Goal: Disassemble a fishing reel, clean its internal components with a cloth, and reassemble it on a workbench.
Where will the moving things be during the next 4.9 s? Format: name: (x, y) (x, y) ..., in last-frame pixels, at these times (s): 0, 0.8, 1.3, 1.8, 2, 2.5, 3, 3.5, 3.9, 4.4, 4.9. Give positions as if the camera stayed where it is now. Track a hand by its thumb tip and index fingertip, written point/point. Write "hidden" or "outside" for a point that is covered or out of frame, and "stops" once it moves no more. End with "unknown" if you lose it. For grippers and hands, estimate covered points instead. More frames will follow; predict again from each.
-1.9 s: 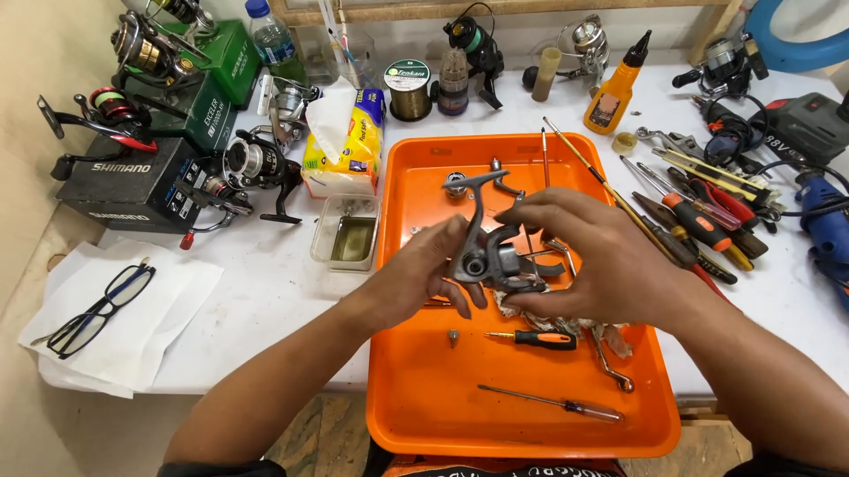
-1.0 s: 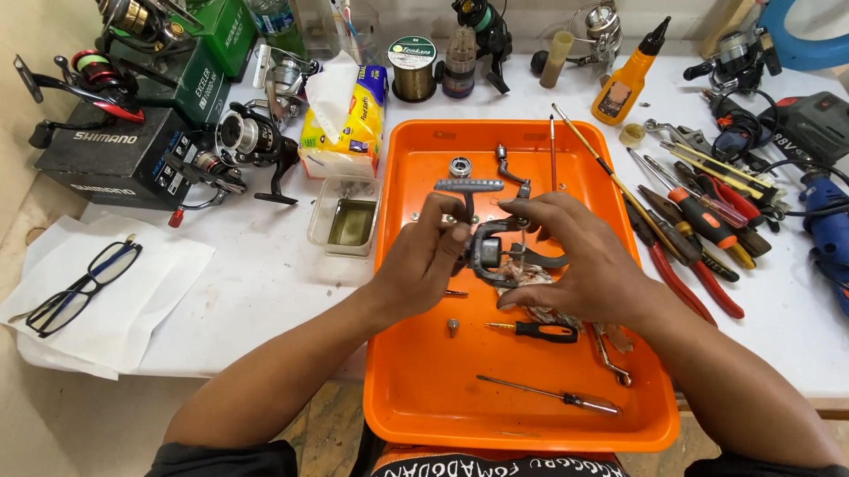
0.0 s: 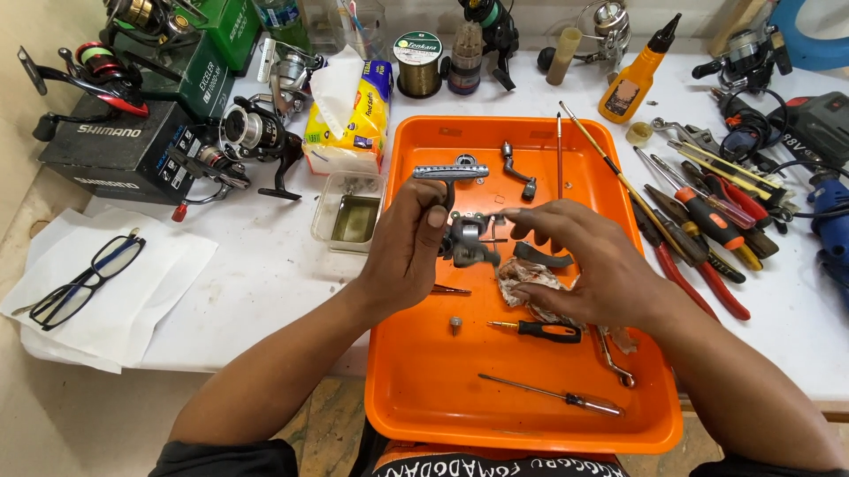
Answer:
right hand: (520, 279)/(514, 207) (506, 292)/(489, 264) (518, 270)/(513, 209) (512, 291)/(530, 292) (514, 290)/(513, 283) (517, 273)/(503, 237) (518, 282)/(501, 246) (517, 270)/(499, 229) (522, 327)/(534, 327) (519, 313)/(519, 311) (532, 289)/(518, 287)

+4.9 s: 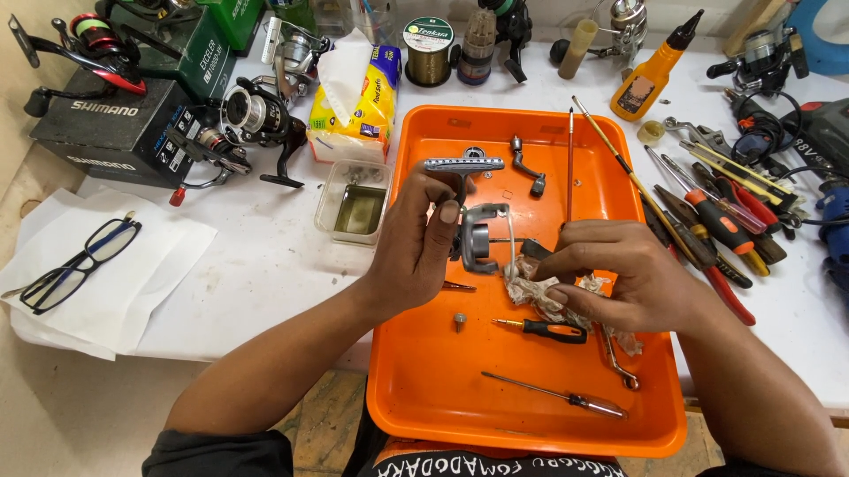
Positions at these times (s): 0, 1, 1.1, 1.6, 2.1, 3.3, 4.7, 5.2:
grey spinning reel body: (471, 235) (481, 249) (480, 249) (470, 241) (472, 243) (477, 241) stops
right hand: (547, 286)/(531, 283) (532, 272)/(531, 226) (532, 278)/(524, 220) (563, 331)/(551, 332) (569, 307)/(553, 310) (546, 271)/(552, 173) (567, 288)/(548, 291) (561, 276)/(539, 250)

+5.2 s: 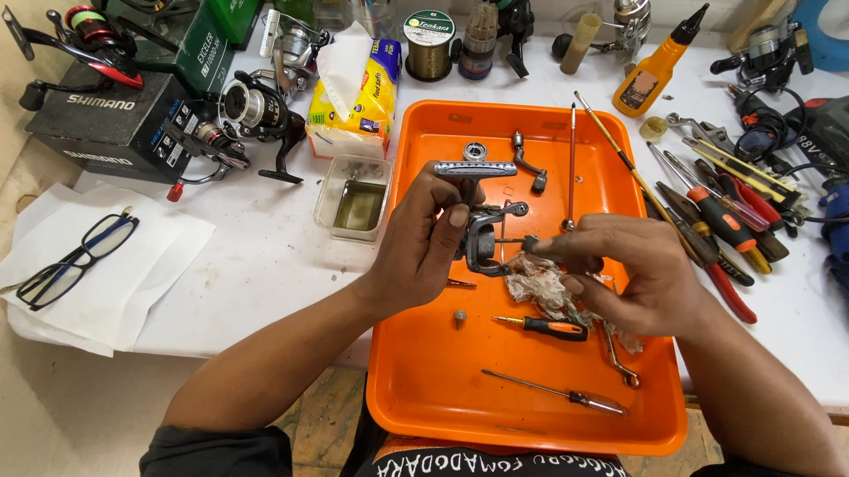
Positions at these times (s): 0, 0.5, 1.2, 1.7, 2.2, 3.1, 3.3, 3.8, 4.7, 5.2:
grey spinning reel body: (479, 235) (478, 243) (476, 241) (479, 242) (481, 237) (458, 213) (459, 212) (480, 251) (470, 220) (468, 221)
silver offset ring wrench: (608, 337) (608, 337) (608, 337) (608, 337) (608, 337) (608, 337) (608, 337) (609, 298) (597, 284) (611, 234)
stained crumpled rag: (550, 289) (550, 289) (550, 289) (550, 289) (550, 289) (550, 289) (550, 289) (550, 289) (550, 289) (594, 286)
left hand: (457, 212)/(459, 216) (460, 216)/(465, 222) (456, 212)/(459, 219) (462, 215)/(465, 222) (461, 215)/(462, 220) (438, 170)/(445, 191) (437, 167)/(461, 181) (486, 295)/(496, 231) (494, 244)/(483, 190) (489, 237)/(477, 211)
right hand: (562, 274)/(540, 248) (540, 273)/(570, 288) (536, 274)/(545, 280) (545, 264)/(548, 272) (548, 263)/(538, 214) (551, 235)/(557, 242) (594, 190)/(587, 181) (596, 242)/(611, 240) (566, 240)/(579, 242) (605, 202)/(604, 195)

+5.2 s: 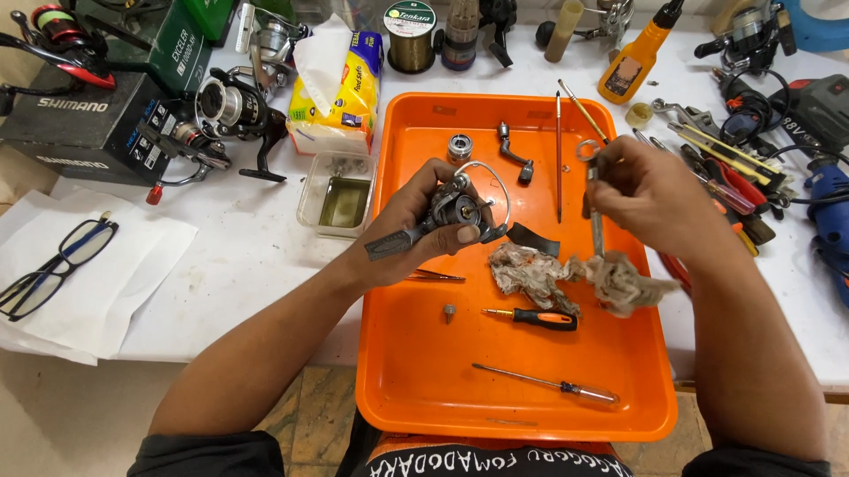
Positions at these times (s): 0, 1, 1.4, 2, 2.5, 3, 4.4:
grey spinning reel body: (452, 215) (456, 257) (457, 272) (450, 280) (446, 296) (445, 279) (439, 248)
silver offset ring wrench: (596, 223) (652, 215) (615, 214) (590, 220) (587, 232) (595, 225) (536, 242)
stained crumpled rag: (581, 276) (564, 300) stops
left hand: (474, 230)/(462, 204) (457, 246)/(475, 244) (459, 282)/(479, 263) (450, 300)/(479, 286) (460, 305)/(468, 311) (452, 303)/(473, 290) (480, 289)/(474, 237)
right hand: (591, 190)/(590, 183) (733, 141)/(725, 136) (693, 151)/(681, 139) (657, 161)/(637, 134) (650, 178)/(634, 128) (664, 171)/(650, 119) (525, 255)/(529, 228)

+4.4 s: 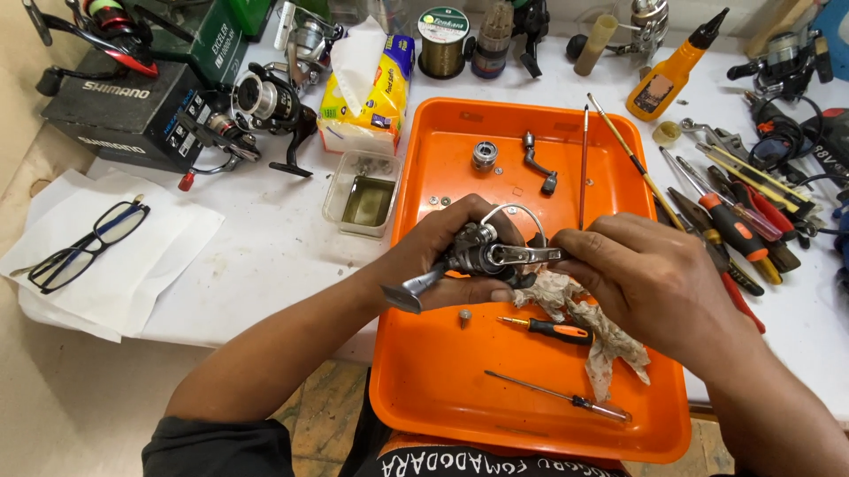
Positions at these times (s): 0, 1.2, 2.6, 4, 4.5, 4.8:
grey spinning reel body: (470, 253) (470, 287) (460, 274) (469, 295) (463, 290) (461, 289)
silver offset ring wrench: (570, 254) (599, 290) (583, 300) (594, 293) (577, 310) (575, 310)
left hand: (509, 298)/(506, 245) (490, 336)/(510, 287) (494, 300)/(494, 261) (490, 294)/(489, 285) (472, 280)/(476, 271) (473, 277)/(486, 274)
right hand: (554, 266)/(559, 240) (557, 311)/(553, 298) (547, 302)/(549, 306) (541, 318)/(571, 313) (528, 315)/(555, 319) (522, 321)/(554, 324)

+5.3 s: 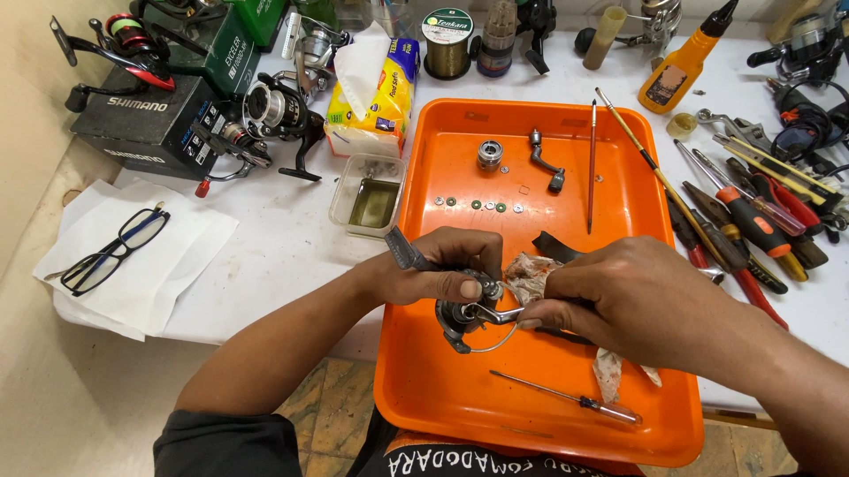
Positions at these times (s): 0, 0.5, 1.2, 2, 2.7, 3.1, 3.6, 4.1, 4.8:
grey spinning reel body: (460, 301) (461, 312) (461, 314) (461, 309) (459, 316) (460, 320) (458, 301) (459, 311) (461, 323)
silver offset ring wrench: (593, 295) (596, 296) (595, 286) (589, 281) (593, 277) (592, 279) (590, 275) (596, 283) (599, 282)
left hand: (477, 290)/(479, 290) (485, 310)/(482, 306) (493, 314)/(488, 313) (494, 300)/(488, 306) (495, 309)/(488, 316) (496, 317)/(481, 317) (482, 288)/(495, 293) (490, 299)/(493, 306) (497, 317)/(489, 323)
right hand: (527, 322)/(574, 323) (525, 334)/(562, 321) (525, 331)/(573, 316) (528, 324)/(576, 312) (530, 325)/(583, 306) (527, 329)/(576, 309) (532, 317)/(574, 306) (531, 324)/(577, 312) (531, 333)/(593, 317)

